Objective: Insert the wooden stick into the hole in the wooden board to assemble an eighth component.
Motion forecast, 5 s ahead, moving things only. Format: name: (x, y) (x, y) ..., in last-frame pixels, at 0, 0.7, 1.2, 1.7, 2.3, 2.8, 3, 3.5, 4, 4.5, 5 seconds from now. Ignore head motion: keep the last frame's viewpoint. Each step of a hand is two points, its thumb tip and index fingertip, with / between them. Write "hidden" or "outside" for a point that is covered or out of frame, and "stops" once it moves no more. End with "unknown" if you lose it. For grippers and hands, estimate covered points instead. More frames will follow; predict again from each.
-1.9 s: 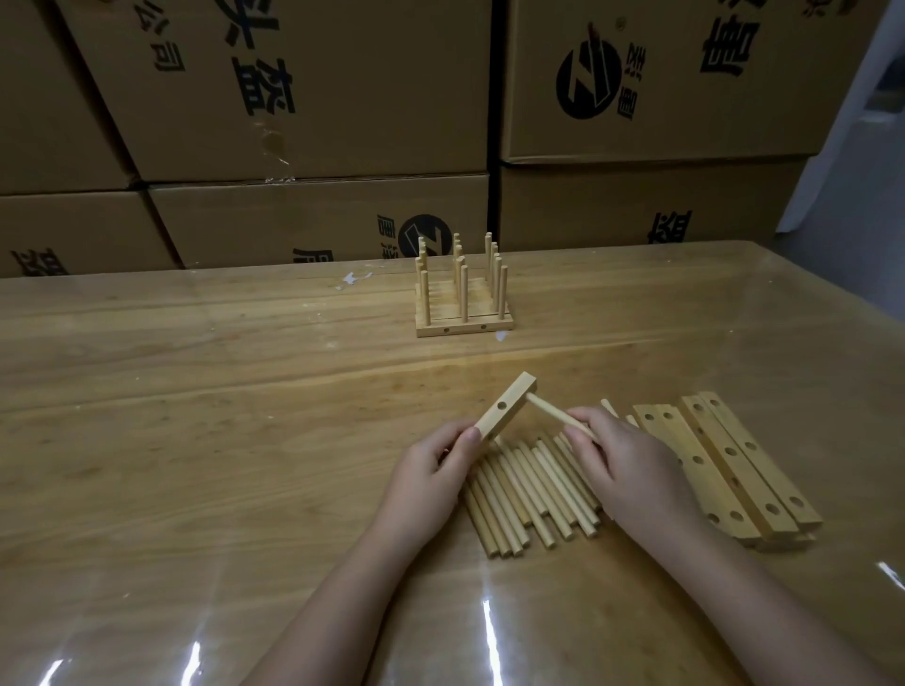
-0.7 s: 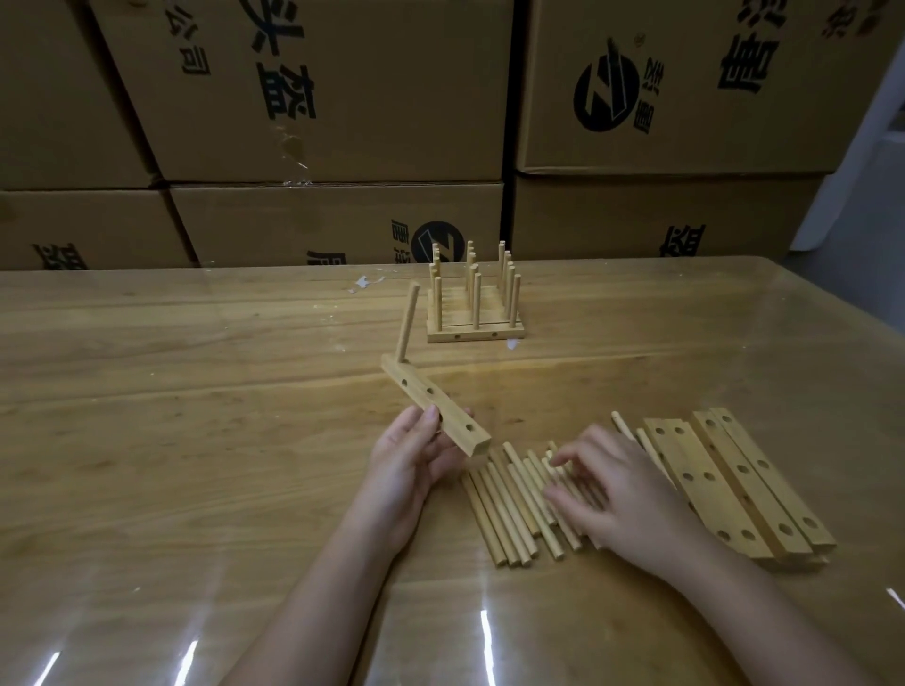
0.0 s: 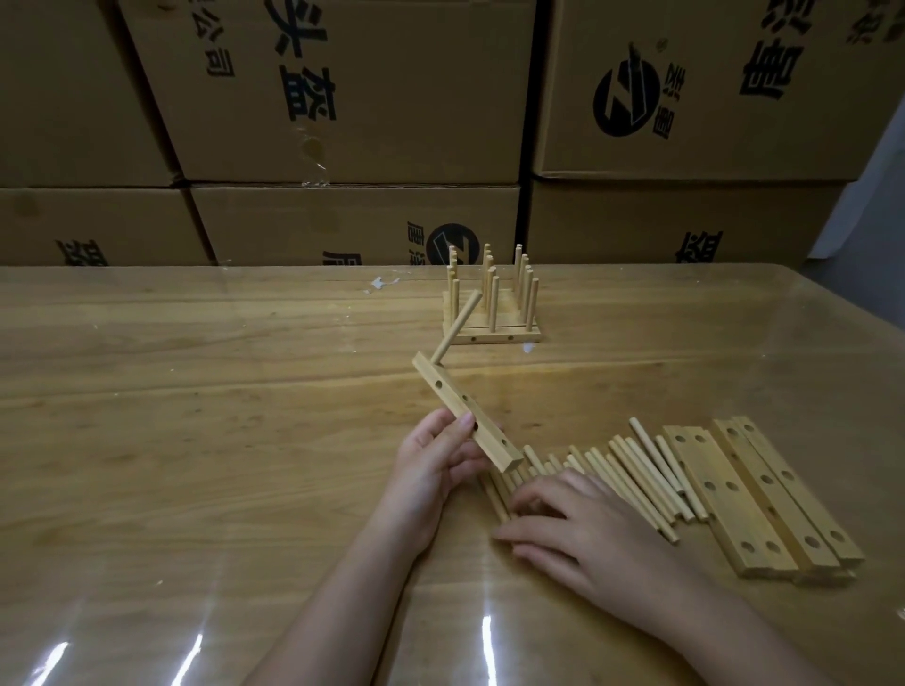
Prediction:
wooden bar with holes: (467, 412) (465, 413) (460, 409) (500, 443) (507, 453) (511, 462) (511, 464) (516, 469) (509, 447) (454, 424) (451, 422)
round wooden stick: (455, 328) (457, 327) (461, 315) (534, 352) (567, 381) (568, 389) (570, 393) (575, 399) (553, 367) (395, 364) (389, 366)
round wooden stick: (502, 515) (492, 545) (556, 451) (556, 448) (568, 449) (570, 456) (572, 460) (575, 466) (569, 432) (457, 367) (452, 368)
round wooden stick: hidden hidden hidden hidden hidden hidden hidden hidden hidden (514, 525) (495, 551)
left hand: (473, 417)/(487, 411) (470, 417)/(485, 411) (464, 421)/(484, 402) (509, 458)/(525, 443) (516, 470)/(523, 462) (521, 476)/(531, 468) (517, 479)/(532, 469) (526, 482)/(537, 472) (517, 465)/(531, 448) (482, 426)/(478, 423) (477, 429)/(480, 425)
right hand: (510, 556)/(494, 539) (500, 574)/(472, 524) (595, 445)/(561, 459) (575, 460)/(556, 443) (602, 452)/(579, 441) (600, 469)/(574, 451) (598, 466)/(571, 456) (590, 467)/(566, 459) (591, 453)/(607, 384) (523, 578)/(548, 552) (515, 572)/(525, 547)

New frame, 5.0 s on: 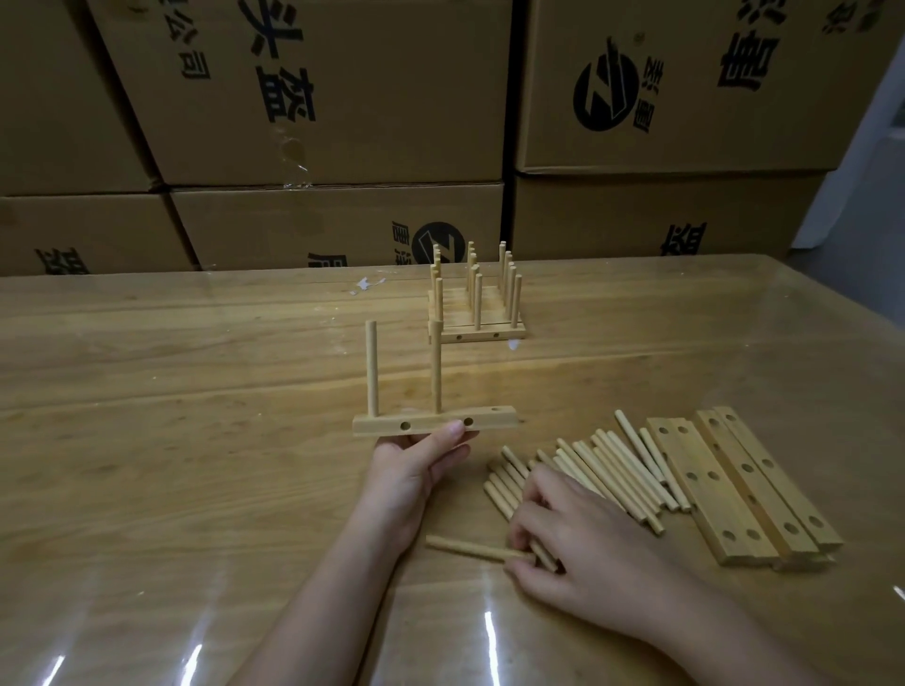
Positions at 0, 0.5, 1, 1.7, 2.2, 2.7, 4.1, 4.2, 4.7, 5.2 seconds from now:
wooden bar with holes: (436, 421) (425, 414) (435, 410) (443, 408) (462, 417) (472, 423) (478, 428) (474, 429) (470, 428) (459, 424)
round wooden stick: (372, 368) (371, 353) (392, 342) (441, 321) (488, 332) (508, 345) (525, 356) (533, 372) (534, 375) (515, 362)
round wooden stick: (436, 368) (431, 358) (432, 353) (478, 368) (516, 392) (528, 406) (535, 418) (533, 426) (526, 434) (514, 422)
round wooden stick: (479, 550) (530, 449) (536, 433) (530, 451) (543, 460) (546, 468) (545, 481) (532, 486) (515, 498) (508, 497)
left hand: (460, 429)/(465, 424) (444, 417)/(442, 395) (440, 415)/(460, 406) (452, 420)/(471, 408) (474, 436)/(490, 422) (477, 445)/(493, 431) (482, 444)/(499, 442) (477, 435)/(496, 445) (466, 420)/(479, 445) (452, 415)/(475, 438)
right hand: (500, 570)/(510, 545) (561, 462)/(534, 451) (564, 456)/(548, 455) (570, 467)/(539, 444) (609, 470)/(560, 449) (597, 483)/(560, 467) (566, 477)/(546, 472) (556, 480)/(546, 490) (504, 515)/(518, 507) (500, 496)/(512, 501)

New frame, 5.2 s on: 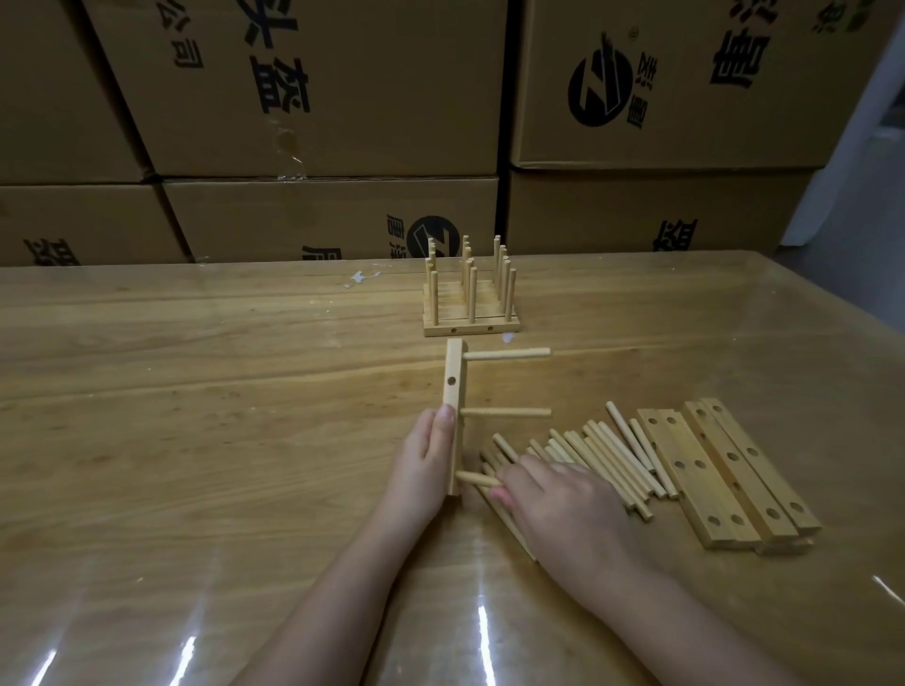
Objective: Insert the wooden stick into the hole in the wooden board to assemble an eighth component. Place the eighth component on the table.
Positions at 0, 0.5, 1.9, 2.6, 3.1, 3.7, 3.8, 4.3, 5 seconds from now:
wooden bar with holes: (452, 414) (460, 417) (460, 414) (506, 434) (486, 383) (473, 337) stops
round wooden stick: (508, 354) (524, 365) (419, 341) (447, 393) (439, 366) (436, 310) stops
round wooden stick: (506, 412) (516, 424) (477, 363) (503, 386) (487, 362) (474, 309) stops
round wooden stick: (501, 484) (501, 488) (538, 381) (558, 376) (534, 357) (514, 305) stops
left hand: (446, 405)/(468, 428) (454, 410)/(469, 437) (460, 416)/(463, 402) (448, 444)/(444, 415) (438, 394)/(431, 373) (439, 343)/(421, 334) (450, 343)/(419, 331) (455, 334)/(413, 328) (452, 335)/(414, 327)
right hand: (493, 483)/(505, 489) (489, 503)/(497, 498) (525, 448)/(524, 424) (577, 425)/(569, 401) (570, 425)/(560, 413) (571, 427)/(557, 422) stops

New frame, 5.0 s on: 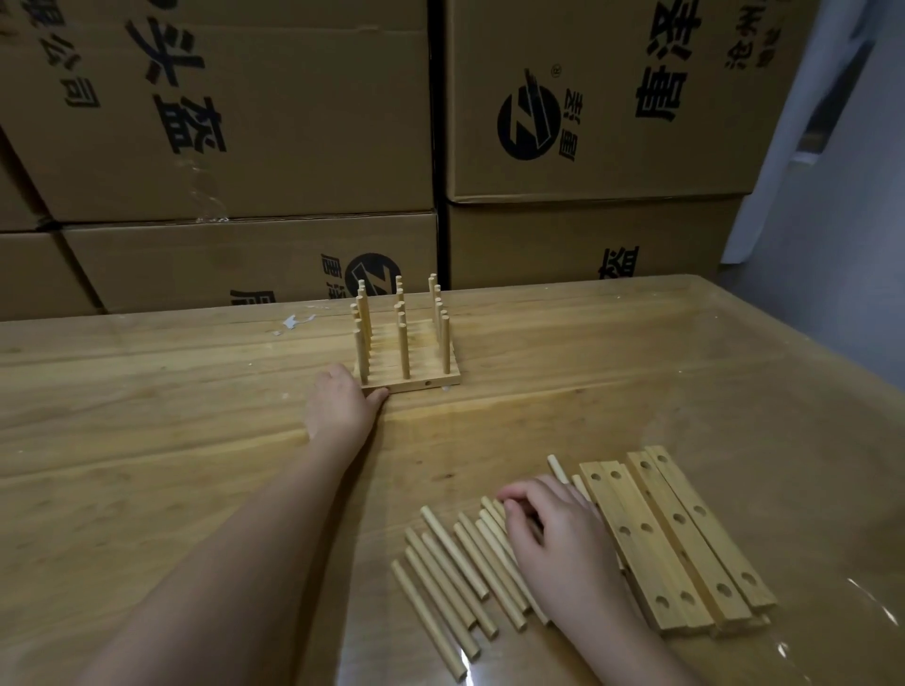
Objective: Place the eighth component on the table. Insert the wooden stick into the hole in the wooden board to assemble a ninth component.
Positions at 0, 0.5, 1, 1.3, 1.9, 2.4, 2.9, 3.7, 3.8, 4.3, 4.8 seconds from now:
wooden bar with holes: (687, 535) (687, 535) (687, 535) (681, 536) (568, 538) (398, 545) (329, 493) (331, 486) (329, 488) (369, 529) (369, 537)
round wooden stick: hidden (430, 631) (430, 631) (430, 631) (430, 631) (430, 631) (418, 626) (428, 543) (424, 546) (457, 500) (460, 492)
left hand: (385, 386)/(344, 379) (394, 475)/(392, 461) (392, 523)/(403, 520) (392, 518)/(406, 518) (409, 518)/(432, 526) (402, 523)/(427, 527) (336, 474)/(374, 478) (323, 473)/(368, 462) (321, 468)/(366, 463) (374, 497)/(398, 465) (375, 505)/(399, 466)
right hand: (503, 499)/(487, 493) (522, 511)/(498, 480) (622, 490)/(636, 470) (638, 486)/(640, 470) (598, 455)/(604, 414) (482, 510)/(483, 468) outside/(375, 614) (430, 559)/(406, 539) (426, 564)/(401, 539) (464, 528)/(441, 503) (469, 518)/(452, 477)

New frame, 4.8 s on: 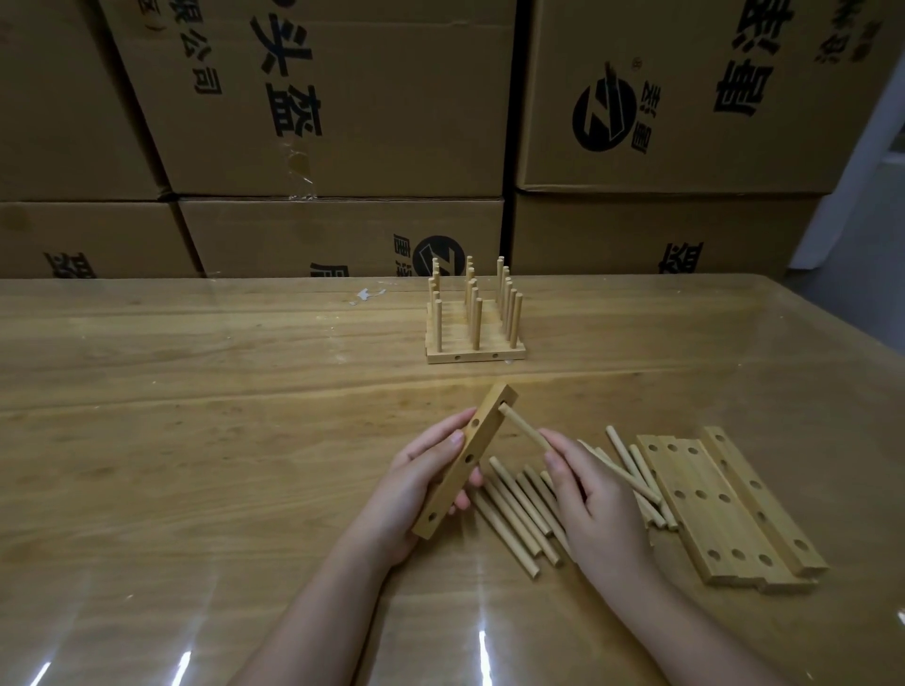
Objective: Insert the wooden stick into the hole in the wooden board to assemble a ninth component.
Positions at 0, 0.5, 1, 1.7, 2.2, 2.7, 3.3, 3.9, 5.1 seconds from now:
wooden bar with holes: (465, 460) (469, 460) (474, 463) (481, 459) (468, 459) (474, 467) (433, 429) (447, 438) (483, 470)
round wooden stick: (536, 437) (544, 436) (551, 437) (557, 446) (542, 413) (553, 427) (424, 347) (465, 357) (523, 389)
round wooden stick: (505, 533) (505, 533) (505, 533) (505, 533) (505, 533) (505, 533) (480, 530) (514, 459) (544, 458)
left hand: (466, 439)/(485, 410) (471, 444)/(488, 415) (478, 448)/(495, 415) (484, 452)/(501, 417) (466, 434)/(482, 412) (476, 444)/(489, 416) (421, 409)/(449, 411) (439, 419)/(465, 425) (488, 464)/(500, 453)
right hand: (545, 458)/(531, 424) (553, 469)/(539, 427) (563, 474)/(548, 428) (560, 461)/(555, 453) (573, 445)/(575, 420) (581, 443)/(573, 432) (479, 554)/(499, 534) (526, 474)/(524, 483) (551, 466)/(537, 446)

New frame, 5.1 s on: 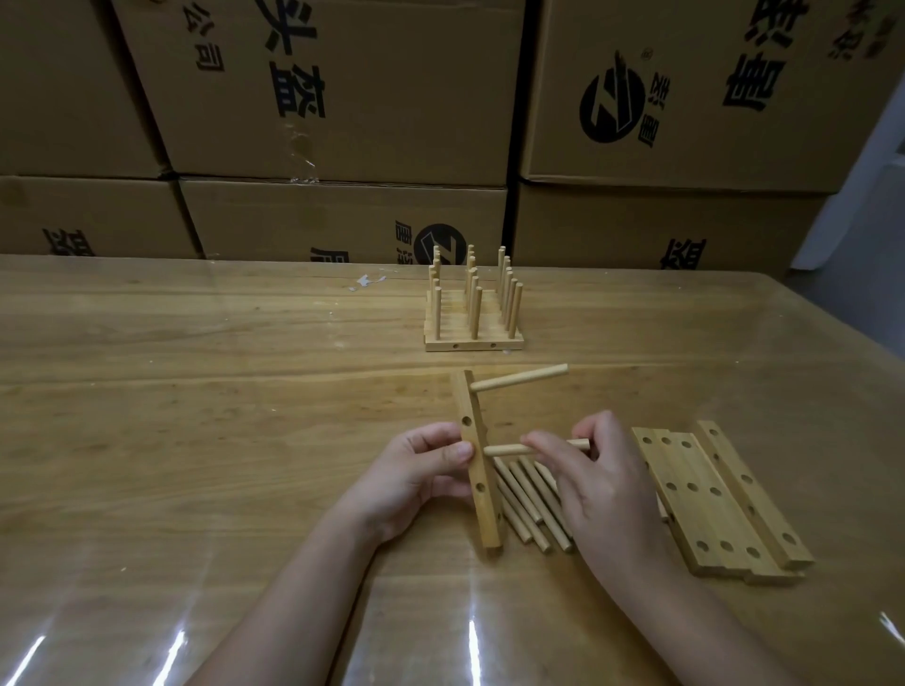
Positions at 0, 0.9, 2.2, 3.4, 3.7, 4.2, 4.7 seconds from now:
wooden bar with holes: (477, 457) (478, 459) (475, 458) (443, 417) (436, 413) (436, 412) (427, 408)
round wooden stick: (519, 378) (530, 385) (524, 382) (444, 334) (432, 329) (426, 327) (434, 324)
round wooden stick: (537, 447) (536, 450) (532, 447) (474, 378) (463, 372) (459, 373) (467, 372)
round wooden stick: (508, 509) (508, 509) (508, 509) (483, 513) (486, 489) (521, 447) (510, 454)
left hand: (482, 450)/(494, 441) (475, 450)/(493, 443) (475, 449)/(487, 445) (433, 413)/(451, 401) (426, 407)/(444, 399) (424, 406)/(439, 391) (422, 403)/(435, 387)
right hand: (544, 455)/(531, 435) (536, 451)/(542, 403) (576, 439)/(566, 449) (481, 522)/(494, 504) (492, 498)/(501, 490) (533, 459)/(520, 445) (524, 461)/(509, 447)

